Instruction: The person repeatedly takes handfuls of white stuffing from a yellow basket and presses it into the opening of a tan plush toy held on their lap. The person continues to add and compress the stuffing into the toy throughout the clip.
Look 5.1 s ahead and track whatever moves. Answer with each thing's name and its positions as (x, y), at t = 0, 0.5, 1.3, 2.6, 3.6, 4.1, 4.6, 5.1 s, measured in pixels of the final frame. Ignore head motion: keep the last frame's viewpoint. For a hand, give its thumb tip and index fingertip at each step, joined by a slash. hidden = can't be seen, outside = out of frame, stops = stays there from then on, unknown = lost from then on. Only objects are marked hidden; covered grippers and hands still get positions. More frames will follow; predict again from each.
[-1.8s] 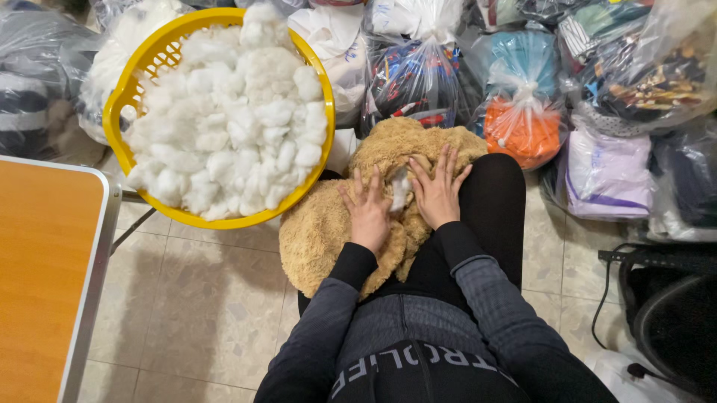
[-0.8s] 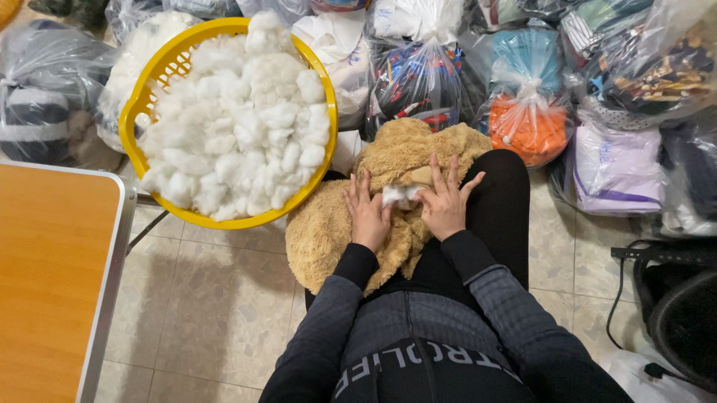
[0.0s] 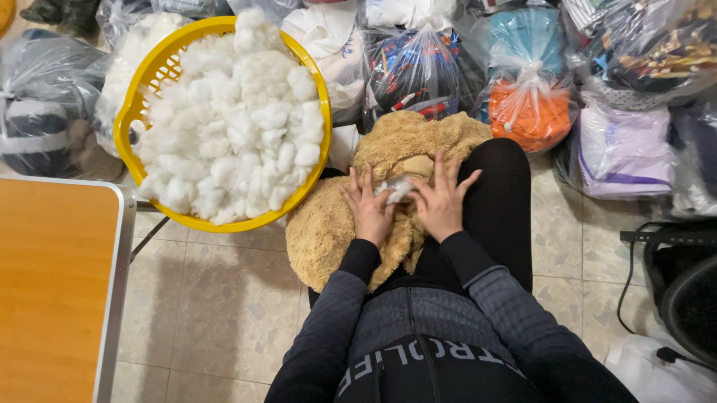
tan plush toy: (383, 195) (383, 194) (383, 195) (384, 192) (381, 200) (369, 205) (355, 215) (351, 212)
clump of white stuffing: (395, 190) (395, 183) (403, 190) (402, 223) (377, 208) (251, 203) (233, 212) hidden
left hand: (393, 201)/(393, 197) (395, 201)/(396, 193) (387, 199)/(387, 194) (392, 226)/(402, 221) (366, 216)/(370, 200) (251, 214)/(235, 197) (253, 217)/(203, 198) (235, 195)/(206, 175)
right hand: (412, 191)/(411, 183) (426, 180)/(414, 158) (431, 193)/(424, 197) (414, 236)/(408, 235) (407, 225)/(400, 206) (358, 237)/(347, 219) (302, 238)/(283, 223) (254, 216)/(236, 188)

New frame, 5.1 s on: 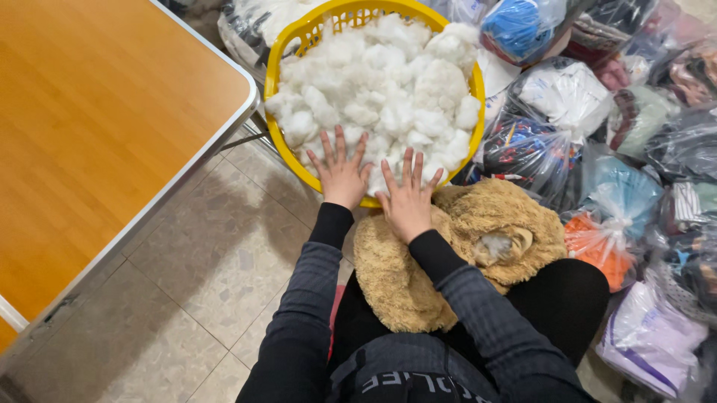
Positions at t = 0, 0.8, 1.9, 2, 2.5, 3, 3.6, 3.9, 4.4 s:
tan plush toy: (454, 249) (454, 249) (488, 257) (490, 257) (489, 252) stops
left hand: (371, 165)/(364, 133) (376, 166)/(373, 135) (522, 271)/(534, 264) (522, 263)/(542, 253) (535, 241)/(536, 233) (514, 260)/(512, 262) (510, 269)/(520, 265) (521, 259)/(533, 255) (513, 257)/(519, 259)
right hand: (377, 193)/(383, 161) (385, 191)/(381, 161) (533, 279)/(542, 265) (533, 276)/(545, 261) (528, 274)/(548, 254) (528, 269)/(545, 253) (532, 267)/(533, 268) (526, 270)/(527, 268) (522, 275)/(536, 256)

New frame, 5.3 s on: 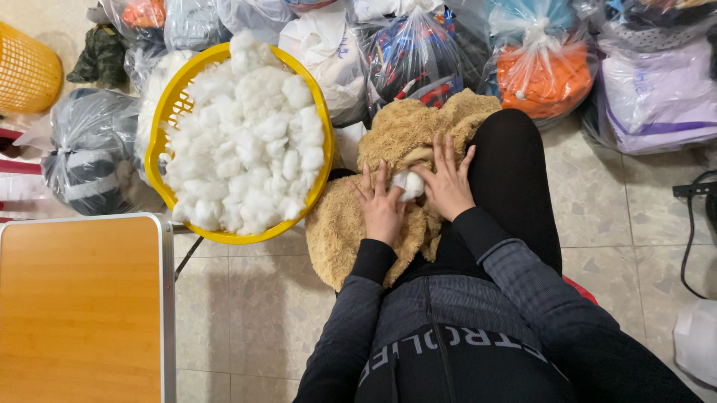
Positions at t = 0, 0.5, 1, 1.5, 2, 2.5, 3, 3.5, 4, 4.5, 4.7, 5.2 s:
clump of white stuffing: (408, 186) (405, 191) (405, 217) (403, 186) (398, 187) (407, 204) (404, 188) (408, 182) (411, 220) (313, 212) (282, 209) (271, 210)
left hand: (403, 198)/(400, 197) (408, 212)/(401, 212) (408, 230)/(400, 231) (408, 197)/(407, 178) (397, 205)/(400, 202) (397, 229)/(405, 224) (405, 204)/(404, 191) (392, 199)/(407, 181) (402, 226)/(412, 219) (311, 220)/(309, 208) (280, 228)/(276, 205) (262, 219)/(264, 203)
right hand: (425, 182)/(413, 167) (422, 177)/(417, 166) (425, 176)/(422, 169) (414, 190)/(414, 185) (416, 176)/(415, 169) (430, 163)/(426, 159) (420, 182)/(420, 179) (427, 188)/(411, 169) (429, 180)/(417, 162) (414, 191)/(402, 175) (402, 193)/(390, 179) (295, 219)/(282, 206)

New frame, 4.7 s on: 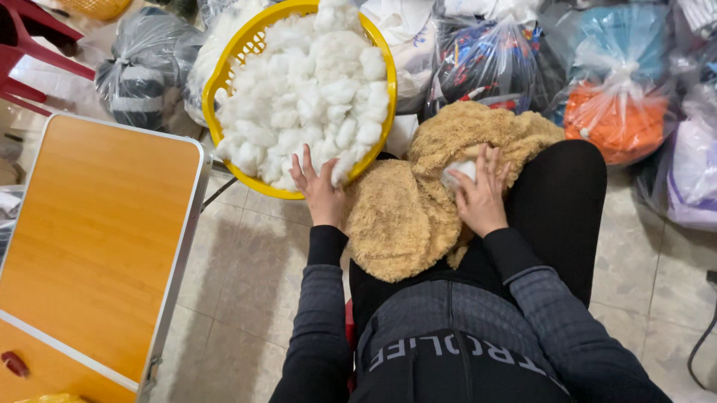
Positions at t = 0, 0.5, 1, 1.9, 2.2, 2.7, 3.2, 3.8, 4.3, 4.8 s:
left hand: (332, 187)/(337, 164) (317, 174)/(323, 160) (318, 171)/(284, 142) (334, 170)/(294, 129) (339, 168)/(307, 136) (325, 165)/(277, 136) (369, 168)/(359, 152) (357, 172)/(307, 124) (351, 172)/(301, 123) (456, 179)/(461, 169)
right hand: (459, 190)/(451, 173) (349, 183)/(341, 167) (331, 169)/(317, 129) (339, 165)/(318, 127) (346, 159)/(325, 127) (350, 166)/(336, 121) (490, 176)/(495, 153) (502, 180)/(501, 162) (491, 186)/(486, 167) (486, 186)/(489, 165)

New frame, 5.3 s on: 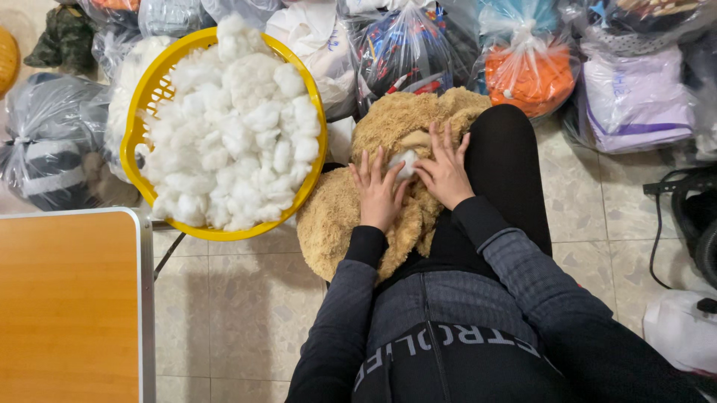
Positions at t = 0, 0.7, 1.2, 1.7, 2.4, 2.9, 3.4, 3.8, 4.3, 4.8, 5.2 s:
clump of white stuffing: (403, 165) (403, 169) (400, 173) (401, 175) (399, 177) (400, 179) (403, 178) (402, 178) (401, 178) (404, 187) (411, 192)
left hand: (407, 183)/(402, 164) (396, 185)/(404, 183) (403, 192)/(403, 192) (411, 198)/(411, 180) (407, 194)/(406, 194) (410, 196)/(405, 195) (404, 200)/(401, 204) (418, 199)/(395, 173) (403, 198)/(402, 195) (401, 204)/(402, 210) (401, 216)/(407, 216)
right hand: (417, 169)/(418, 168) (423, 175)/(415, 160) (420, 170)/(420, 169) (417, 188)/(417, 188) (421, 170)/(418, 166) (426, 166)/(424, 163) (430, 162)/(426, 161) (424, 171)/(422, 170) (419, 185)/(416, 185) (426, 175)/(412, 171) (438, 166)/(426, 158)

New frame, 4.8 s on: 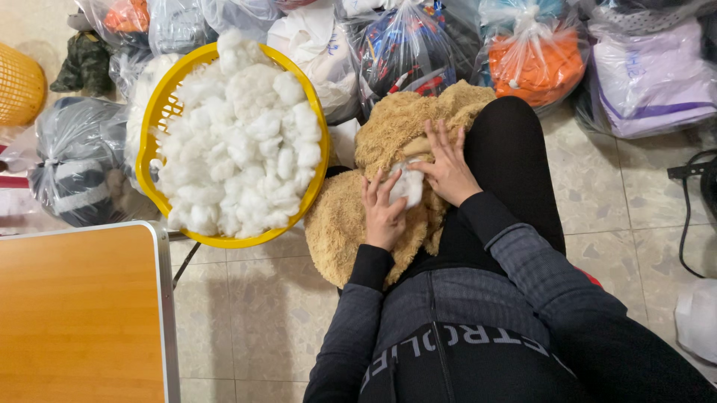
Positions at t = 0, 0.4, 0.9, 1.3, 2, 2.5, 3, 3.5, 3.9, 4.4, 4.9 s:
tan plush toy: (394, 180) (395, 181) (396, 180) (392, 182) (379, 192) (354, 189) (354, 184) (384, 187) (383, 181) stops
clump of white stuffing: (407, 186) (413, 191) (412, 194) (404, 206) (301, 204) (194, 169) hidden hidden hidden hidden hidden
left hand: (402, 204)/(403, 210) (401, 216)/(407, 216) (399, 210)/(403, 205) (384, 216)/(394, 200) (281, 212)/(279, 200) (201, 171)/(158, 176) (255, 159)/(241, 160) (289, 178)/(283, 168) (400, 181)/(400, 174) (408, 183)/(403, 161) (395, 178)/(404, 167)
right hand: (426, 174)/(412, 170) (438, 164)/(425, 157) (425, 183)/(415, 180) (424, 211)/(411, 200) (331, 210)/(337, 207) (294, 193)/(294, 189) (324, 198)/(317, 190) (410, 173)/(406, 164) (418, 169)/(414, 152) (411, 176)/(414, 177) (413, 178)/(412, 166)

